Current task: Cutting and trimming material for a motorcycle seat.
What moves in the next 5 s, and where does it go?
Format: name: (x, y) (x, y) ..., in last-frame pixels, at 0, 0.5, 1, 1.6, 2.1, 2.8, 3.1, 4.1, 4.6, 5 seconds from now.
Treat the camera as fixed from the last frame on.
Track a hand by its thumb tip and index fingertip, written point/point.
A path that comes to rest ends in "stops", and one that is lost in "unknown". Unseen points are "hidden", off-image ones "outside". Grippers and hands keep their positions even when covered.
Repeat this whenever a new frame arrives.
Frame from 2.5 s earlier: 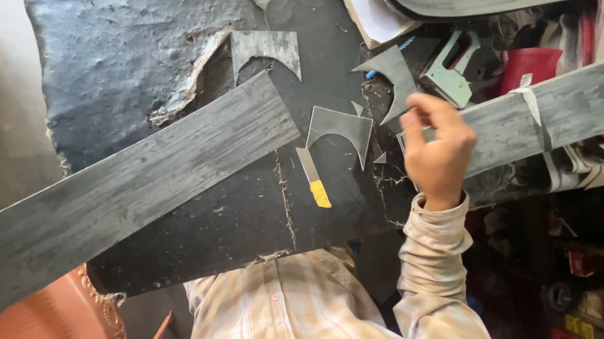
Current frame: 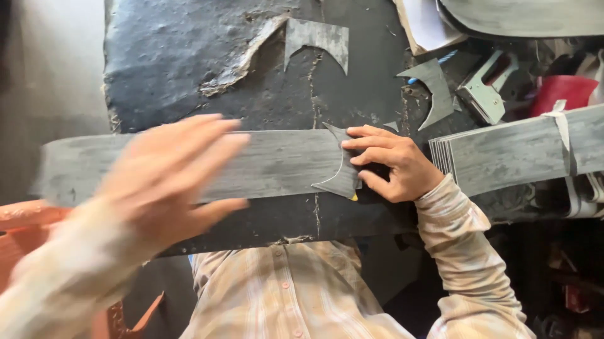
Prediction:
long grey wood-grain strip: hidden (209, 168) (215, 171) (222, 168) (220, 168) (212, 166) (230, 184) (250, 190) stops
blade with yellow taped handle: (354, 197) (354, 197) (354, 197) (354, 197) (365, 184) (407, 164) (391, 160) (311, 117) (303, 121) (301, 123)
right hand: (365, 170)/(356, 163) (352, 185)/(358, 149) (354, 177)/(360, 132) (355, 189)/(358, 137) (354, 196)/(369, 192) (388, 184)/(396, 168) (374, 169)/(376, 162) (353, 156)/(329, 134) (345, 155)/(322, 138) (345, 157)/(323, 139)

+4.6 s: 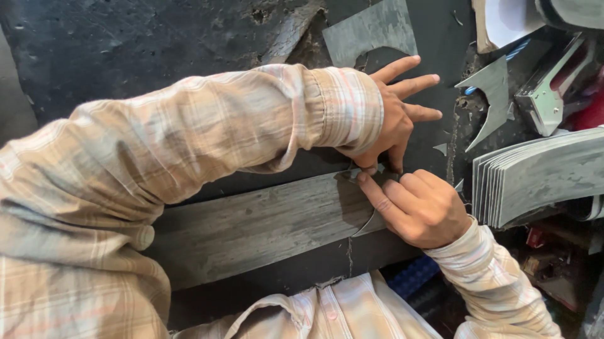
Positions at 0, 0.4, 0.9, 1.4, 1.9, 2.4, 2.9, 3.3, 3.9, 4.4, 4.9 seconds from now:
long grey wood-grain strip: (264, 229) (263, 229) (266, 228) (263, 222) (278, 214) (289, 210) (295, 207) (294, 205) (287, 206) stops
grey arch-cut template: (382, 188) (382, 190) (385, 196) (389, 197) (399, 194) (408, 189) (414, 190) (412, 184) (404, 178) (403, 179) (403, 185)
blade with yellow taped handle: (357, 174) (354, 177) (364, 181) (378, 188) (389, 193) (397, 199) (404, 204) (397, 184) (373, 169) (371, 171) (380, 171)
left hand: (362, 174)/(393, 177) (362, 175)/(392, 180) (361, 185)/(388, 182) (362, 173)/(393, 176) (368, 164)/(404, 168) (377, 163)/(412, 164) (383, 154)/(419, 155) (383, 158)/(422, 159) (377, 160)/(415, 162) stops
right hand: (386, 194)/(362, 173) (386, 197)/(362, 174) (398, 206)/(373, 180) (409, 216)/(388, 187) (416, 224)/(402, 193) (414, 229)/(412, 202) (417, 222)/(422, 199) (419, 206)/(414, 182) (402, 189)/(385, 170) (398, 187)/(383, 169) (416, 195)/(394, 172)

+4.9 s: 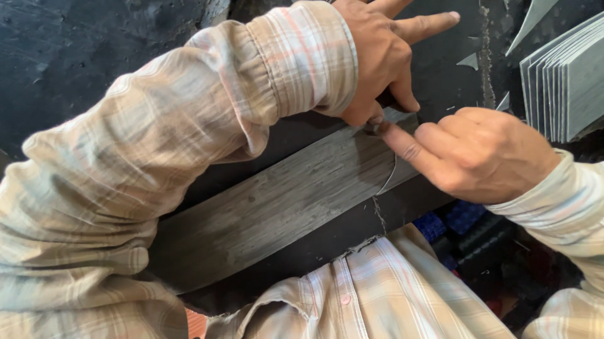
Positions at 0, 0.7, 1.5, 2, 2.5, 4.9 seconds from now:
long grey wood-grain strip: (281, 202) (289, 195) (290, 191) (289, 192) (289, 192) hidden
grey arch-cut template: (405, 137) (417, 134) (419, 130) (418, 130) (417, 131) hidden
blade with yellow taped handle: (373, 128) (397, 136) (407, 140) (407, 144) (408, 150) (440, 163)
left hand: (361, 116)/(406, 100) (374, 114)/(415, 102) (375, 103)/(405, 85) (368, 105)/(400, 84) (368, 107)/(396, 82) unknown
right hand: (421, 146)/(386, 128) (441, 157)/(414, 136) (430, 171)/(419, 141) (419, 176)/(416, 148) (412, 178)/(415, 150) (430, 182)/(447, 160)

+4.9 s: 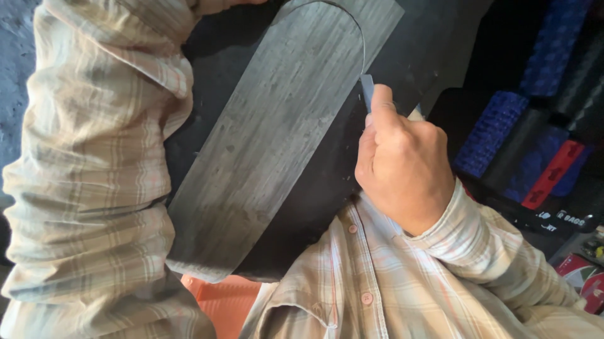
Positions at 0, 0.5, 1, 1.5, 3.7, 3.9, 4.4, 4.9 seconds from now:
long grey wood-grain strip: hidden hidden (256, 149) (241, 184) (326, 204) (340, 209) (312, 267) (284, 270)
blade with yellow taped handle: (369, 94) (363, 94) (393, 59) (349, 54) outside (374, 160) (261, 266) (210, 311)
right hand: (369, 121)/(375, 86) (372, 121)/(374, 86) (378, 64)/(386, 53) (324, 71)/(328, 71) outside (368, 173)/(377, 178) (259, 270)/(239, 256) (195, 303)/(189, 318)

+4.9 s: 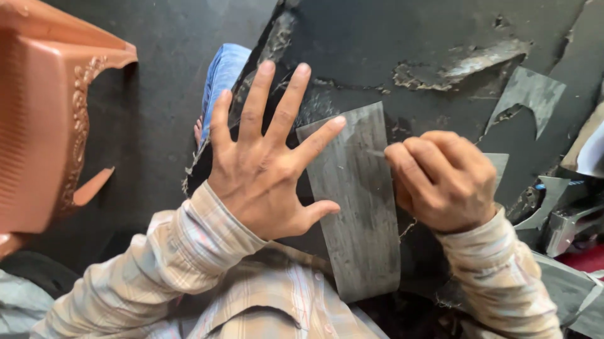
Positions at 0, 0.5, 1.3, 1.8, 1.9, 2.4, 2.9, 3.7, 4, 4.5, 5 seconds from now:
long grey wood-grain strip: (354, 198) (353, 195) (363, 194) (361, 190) (359, 189) (351, 188) (350, 190) (349, 190) (350, 197) (354, 206) (350, 219)
blade with yellow taped handle: (379, 153) (363, 143) (377, 144) (384, 144) (387, 145) (398, 154) (407, 164) (407, 174) (409, 178) (403, 180) (395, 185)
left hand: (332, 211)/(338, 125) (328, 205)/(338, 121) (336, 207)/(349, 120) (335, 201)/(348, 119) (334, 201)/(347, 119) (338, 202)/(348, 120) (342, 206)/(350, 120) (347, 204)/(350, 121) (344, 205)/(349, 122) (337, 209)/(347, 127) (331, 210)/(341, 129)
right hand: (399, 147)/(395, 143) (393, 140)/(376, 134) (400, 146)/(392, 139) (405, 147)/(399, 141) (410, 151)/(401, 143) (420, 170)/(413, 155) (420, 177)/(422, 166) (414, 191)/(421, 184) (413, 194)/(417, 192) (401, 194)/(408, 196) (396, 198)/(400, 200)

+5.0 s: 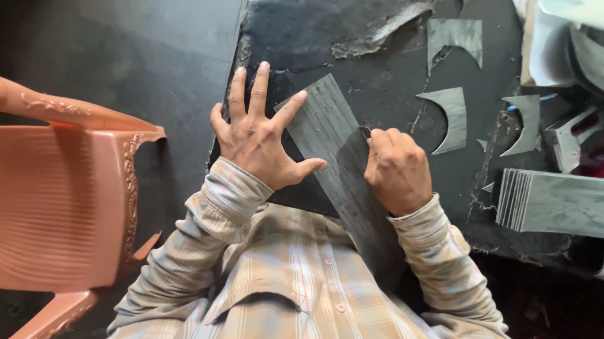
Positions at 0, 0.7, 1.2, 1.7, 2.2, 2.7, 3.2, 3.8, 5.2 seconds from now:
long grey wood-grain strip: (347, 179) (348, 179) (349, 169) (348, 134) (343, 121) (341, 120) (348, 132) (329, 117) (323, 97)
blade with yellow taped handle: (366, 132) (391, 138) (387, 126) (372, 106) (370, 102) (372, 109) (370, 143) (344, 136) (338, 127)
left hand: (319, 167)/(302, 96) (316, 171)/(299, 100) (320, 165)/(292, 85) (322, 149)/(309, 75) (325, 144)/(312, 73) (324, 143)/(310, 72) (309, 134)/(315, 86) (301, 106)/(307, 82) (305, 99)/(311, 74)
right hand: (371, 142)/(374, 142) (387, 147)/(389, 142) (390, 129)/(393, 119) (378, 112)/(377, 99) (383, 114)/(376, 95) (384, 123)/(377, 105) (377, 146)/(383, 123) (343, 118)/(350, 107) (336, 103)/(341, 102)

